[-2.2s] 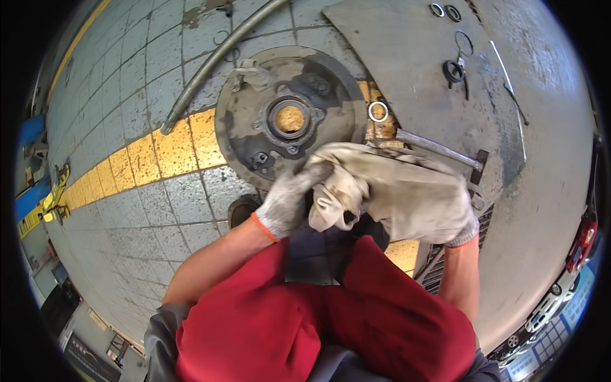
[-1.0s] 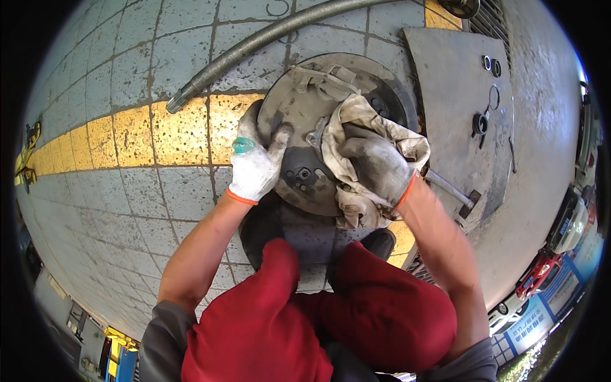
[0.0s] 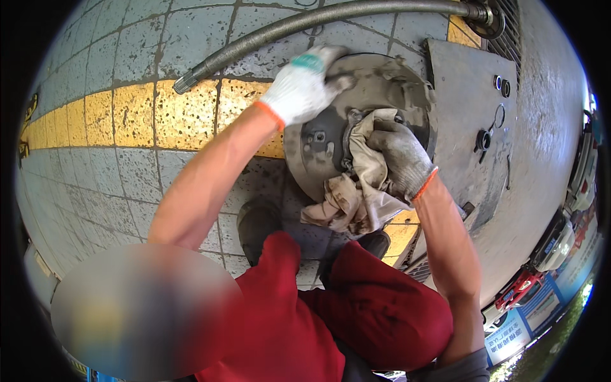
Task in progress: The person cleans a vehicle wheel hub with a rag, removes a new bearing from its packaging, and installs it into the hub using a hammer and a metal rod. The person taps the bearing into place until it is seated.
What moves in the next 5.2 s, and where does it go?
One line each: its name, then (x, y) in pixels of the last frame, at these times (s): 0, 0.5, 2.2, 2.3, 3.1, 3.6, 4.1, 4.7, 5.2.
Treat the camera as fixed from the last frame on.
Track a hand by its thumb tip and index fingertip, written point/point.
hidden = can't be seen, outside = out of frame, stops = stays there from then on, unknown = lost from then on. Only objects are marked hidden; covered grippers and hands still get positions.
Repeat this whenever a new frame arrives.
dirty off-white rag: (358, 186) (331, 189) (333, 184) (333, 185) (365, 203) (343, 186) (301, 165) (311, 163) (351, 208)
wheel hub with round metal backing plate: (363, 136) (363, 136) (368, 133) (368, 132) (361, 132) (360, 130) (354, 117) (360, 122) (359, 127)
left hand: (352, 81)/(341, 48) (381, 79)/(390, 52) (378, 64)/(362, 30) (369, 63)/(347, 31) (357, 248)/(342, 229) (298, 177)/(285, 165) (276, 96)/(266, 105) (279, 97)/(269, 106) (256, 163)/(247, 151)
right hand: (364, 137)/(358, 131) (356, 142)/(355, 145) (366, 147)/(363, 143) (366, 146)/(361, 142) (358, 145)/(363, 144) (354, 137)/(349, 136) (364, 136)/(361, 131) (342, 126)/(335, 122) (401, 233)/(392, 210)

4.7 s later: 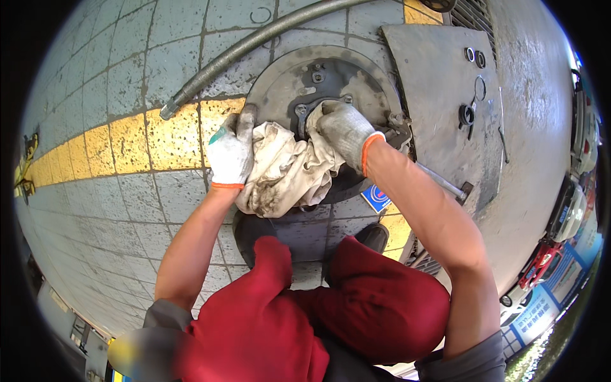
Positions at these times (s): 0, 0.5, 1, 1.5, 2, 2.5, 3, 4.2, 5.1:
dirty off-white rag: (288, 169) (327, 201) (426, 223) (350, 224) (130, 345) (167, 198) (248, 149) (299, 144) (264, 120)
left hand: (245, 114)/(241, 125) (234, 176)/(226, 167) (354, 295)/(350, 282) (298, 238)/(290, 199) (140, 358)/(62, 306) (170, 206)/(168, 194) (289, 163)/(289, 154) (309, 137)/(317, 136) (305, 160)/(297, 153)
right hand: (312, 130)/(306, 128) (381, 216)/(367, 196) (427, 254)/(417, 208) (368, 313)/(362, 318) (281, 325)/(243, 316) (343, 233)/(327, 221) (401, 151)/(410, 127) (351, 178)/(386, 127) (360, 150)/(388, 117)

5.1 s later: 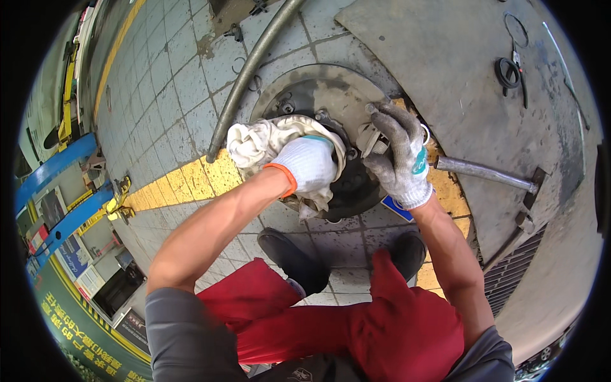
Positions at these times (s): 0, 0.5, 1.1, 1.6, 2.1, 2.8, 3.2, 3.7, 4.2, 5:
dirty off-white rag: (277, 148) (309, 152) (296, 153) (270, 139) (253, 257) (297, 210) (281, 221) (276, 220) (279, 224) (282, 194)
left hand: (322, 175)/(318, 169) (317, 142)/(326, 129) (326, 156)/(329, 158) (304, 167)/(305, 164) (232, 305)/(236, 289) (287, 214)/(284, 194) (279, 231)/(274, 208) (270, 224)/(263, 204) (275, 215)/(275, 206) (337, 157)/(319, 147)
right hand: (363, 160)/(375, 117) (362, 157)/(378, 114) (362, 155)/(375, 115) (364, 146)/(375, 109) (379, 142)/(382, 108) (382, 153)/(390, 112) (386, 167)/(408, 125) (392, 174)/(408, 126) (392, 171)/(410, 126) (381, 166)/(397, 114)

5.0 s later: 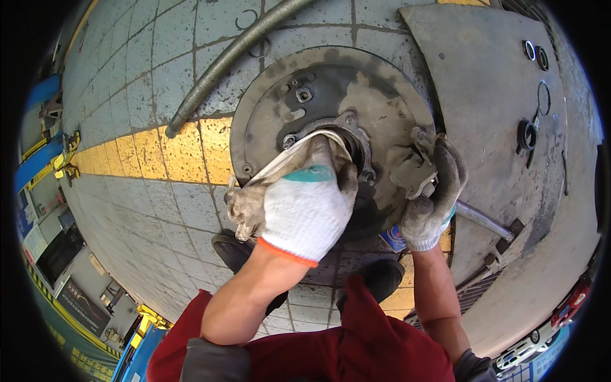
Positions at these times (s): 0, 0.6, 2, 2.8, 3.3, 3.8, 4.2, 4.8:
dirty off-white rag: (256, 196) (253, 193) (274, 219) (188, 218) (159, 164) stops
left hand: (347, 172)/(326, 153) (343, 181)/(343, 147) (324, 184)/(309, 180) (115, 260)/(126, 230) (207, 213)/(202, 179) (295, 245)/(294, 219) (304, 246)/(302, 230) (317, 242)/(313, 218)
right hand: (411, 205)/(437, 147) (406, 198)/(431, 148) (397, 181)/(426, 142) (405, 167)/(431, 135) (411, 177)/(433, 137) (385, 189)/(435, 160) (397, 201)/(435, 165) (395, 203)/(434, 169)

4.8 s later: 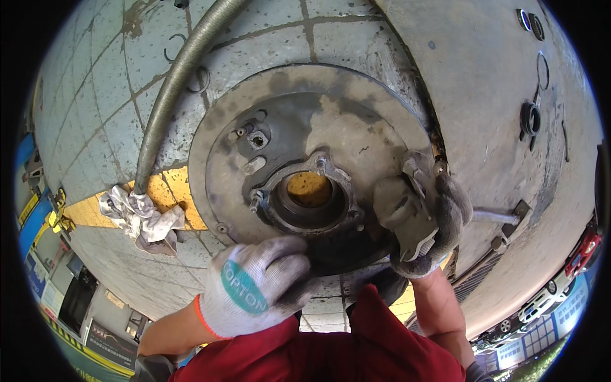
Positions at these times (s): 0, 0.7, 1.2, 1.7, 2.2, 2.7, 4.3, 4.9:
wheel hub with round metal backing plate: (308, 193) (311, 195) (308, 194) (307, 198) (315, 203) (316, 202) (310, 208) (311, 208)
left hand: (312, 287)/(302, 268) (328, 259)/(315, 234) (344, 258)/(317, 234) (316, 254)/(305, 229) (311, 181)/(292, 157) (327, 163)/(291, 128) (113, 110)/(92, 85) (278, 174)/(254, 153)
right hand: (390, 227)/(433, 194) (385, 249)/(424, 182) (393, 241)/(427, 177) (404, 223)/(433, 171) (401, 210)/(429, 158) (399, 205)/(429, 160) stops

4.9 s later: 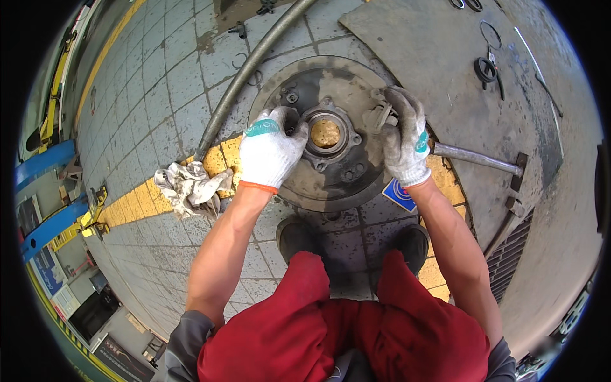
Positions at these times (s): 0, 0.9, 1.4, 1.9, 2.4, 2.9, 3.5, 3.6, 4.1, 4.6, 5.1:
dirty off-white rag: (191, 189) (191, 189) (191, 189) (200, 185) (209, 188) stops
left hand: (304, 124)/(290, 116) (305, 119)/(296, 117) (300, 130)/(291, 111) (197, 171)/(190, 159) (276, 144)/(265, 118) (292, 134)/(288, 122) (183, 114)/(172, 121) (161, 125)/(154, 126) (258, 132)/(244, 117) (293, 132)/(271, 133) (277, 134)/(271, 124)

